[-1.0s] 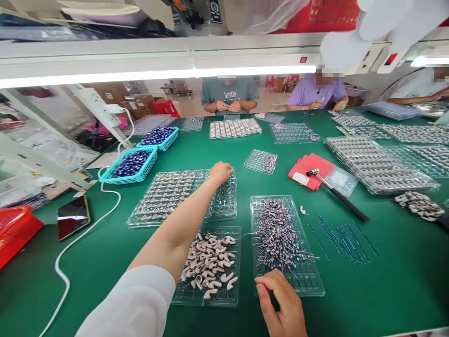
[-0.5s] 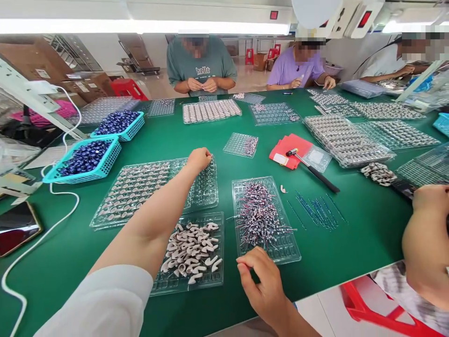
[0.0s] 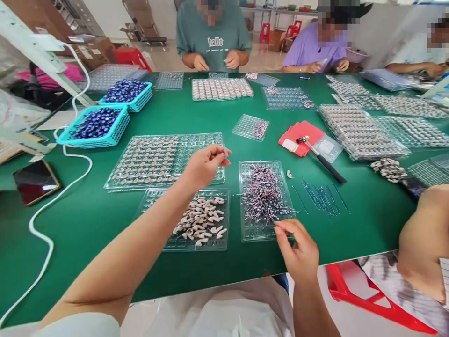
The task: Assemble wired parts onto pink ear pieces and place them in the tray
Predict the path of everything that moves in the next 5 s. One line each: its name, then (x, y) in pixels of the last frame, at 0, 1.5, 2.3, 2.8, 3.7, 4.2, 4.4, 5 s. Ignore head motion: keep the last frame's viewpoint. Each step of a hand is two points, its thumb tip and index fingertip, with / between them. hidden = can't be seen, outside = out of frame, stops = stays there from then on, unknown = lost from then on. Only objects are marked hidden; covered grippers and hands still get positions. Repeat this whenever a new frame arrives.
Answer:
small wired part: hidden (250, 227) (240, 231) (239, 229) (241, 235) (244, 236) stops
left hand: (224, 153)/(229, 155) (232, 225)/(239, 228) (236, 232)/(235, 240) (237, 231)/(238, 239) (239, 232)/(238, 243) stops
right hand: (276, 230)/(272, 227) (259, 230)/(257, 234) (245, 238)/(236, 232) (246, 235)/(239, 230) (247, 239)/(241, 236) (250, 238)/(246, 239) stops

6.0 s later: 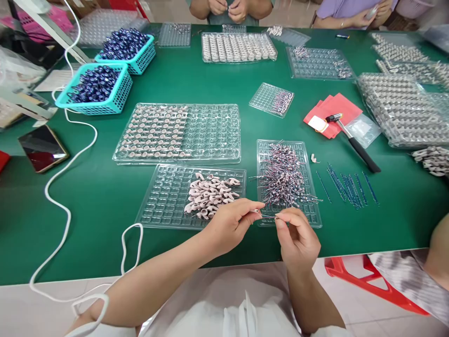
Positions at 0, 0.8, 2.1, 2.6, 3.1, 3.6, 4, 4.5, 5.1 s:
pink ear piece: (255, 213) (257, 214) (260, 217) (261, 219) (263, 221) (263, 221) (261, 218) (214, 180) (175, 149)
left hand: (258, 214)/(266, 208) (257, 216)/(266, 205) (266, 223)/(264, 217) (265, 225)/(266, 218) (265, 225)/(268, 221) (267, 225)/(268, 222) (266, 224)/(266, 219) (220, 203)/(220, 185) (185, 154)/(183, 154)
right hand: (279, 222)/(276, 219) (272, 221)/(269, 216) (269, 223)/(270, 216) (271, 224)/(268, 221) stops

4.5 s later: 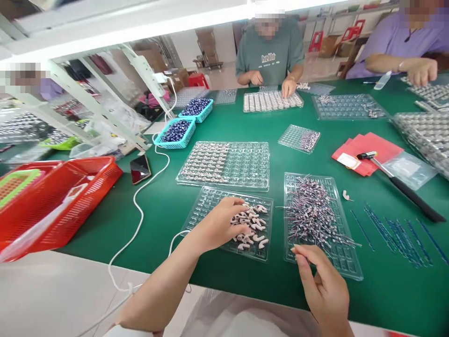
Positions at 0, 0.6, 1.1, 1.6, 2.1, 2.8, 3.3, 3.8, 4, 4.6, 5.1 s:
pink ear piece: (245, 204) (217, 176) (218, 177) (217, 176) hidden hidden hidden hidden hidden hidden hidden
small wired part: hidden hidden hidden hidden (299, 255) (289, 251) (288, 253) (295, 257) stops
left hand: (249, 226)/(250, 210) (224, 180)/(222, 179) (225, 180)/(219, 182) (225, 179)/(220, 182) (246, 199)/(243, 196) (290, 252)/(282, 258) (288, 251)/(281, 259) (294, 253)/(287, 263) (295, 253)/(286, 263) (294, 253)/(286, 261) (292, 253)/(283, 260)
right hand: (300, 259)/(294, 249) (299, 259)/(292, 251) (311, 245)/(308, 243) (312, 242)/(308, 244) (308, 261)/(303, 260) (293, 259)/(286, 252) (294, 258)/(288, 253) (300, 260)/(295, 260) (301, 261)/(295, 260) (303, 261)/(299, 261) (303, 261)/(301, 261)

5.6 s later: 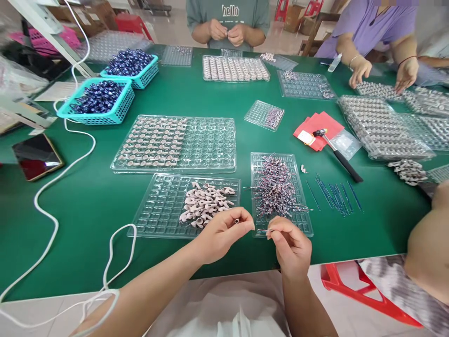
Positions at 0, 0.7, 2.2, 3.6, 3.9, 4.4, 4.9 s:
pink ear piece: (236, 221) (247, 216) (251, 217) (252, 218) stops
small wired part: (267, 234) (270, 231) (263, 226) (265, 225) stops
left hand: (251, 222)/(251, 231) (254, 218)/(255, 207) (257, 219)/(255, 218) (256, 222)/(256, 219) stops

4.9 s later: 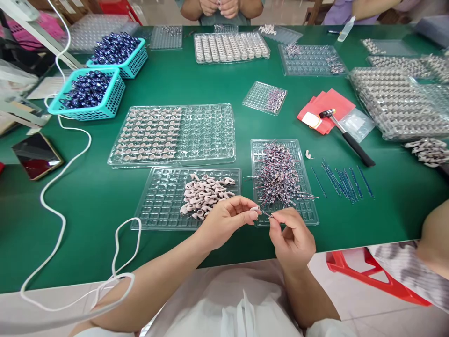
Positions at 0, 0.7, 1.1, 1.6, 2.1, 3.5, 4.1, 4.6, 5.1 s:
pink ear piece: (255, 211) (253, 210) (253, 209) (253, 209) (256, 210) (258, 213) (259, 215) (259, 216) (261, 219)
left hand: (261, 213)/(258, 212) (260, 212)/(257, 210) (260, 213)/(257, 209) (260, 212)/(258, 208) (255, 212)/(260, 207) (258, 215)/(261, 212) (257, 217)/(262, 215) (257, 217)/(265, 216) (258, 218)/(267, 219)
right hand: (272, 220)/(271, 218) (272, 220)/(270, 218) (273, 218)/(271, 218) (273, 218)/(271, 219) (268, 216)/(266, 218) (267, 220)/(266, 212) (266, 221)/(262, 214) (266, 221)/(262, 213) (267, 222)/(264, 218)

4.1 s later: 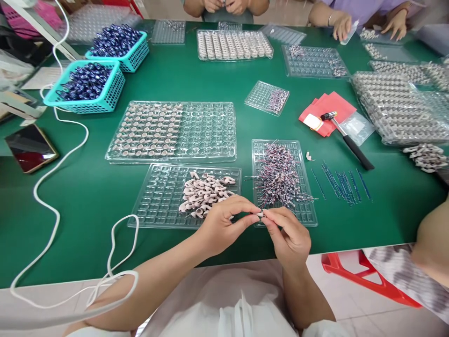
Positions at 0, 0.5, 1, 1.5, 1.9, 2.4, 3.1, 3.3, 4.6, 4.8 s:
pink ear piece: (259, 215) (260, 216) (261, 219) (261, 219) (262, 220) (258, 209) (187, 193) (185, 187) (188, 191) (189, 192)
left hand: (257, 217)/(262, 215) (258, 217)/(265, 217) (258, 219)/(268, 219) (260, 221)/(268, 220) (261, 221)/(268, 220) (257, 212)/(259, 208) (194, 193)/(194, 196) (191, 188)/(192, 192) (189, 181)/(189, 188) (189, 181)/(188, 189)

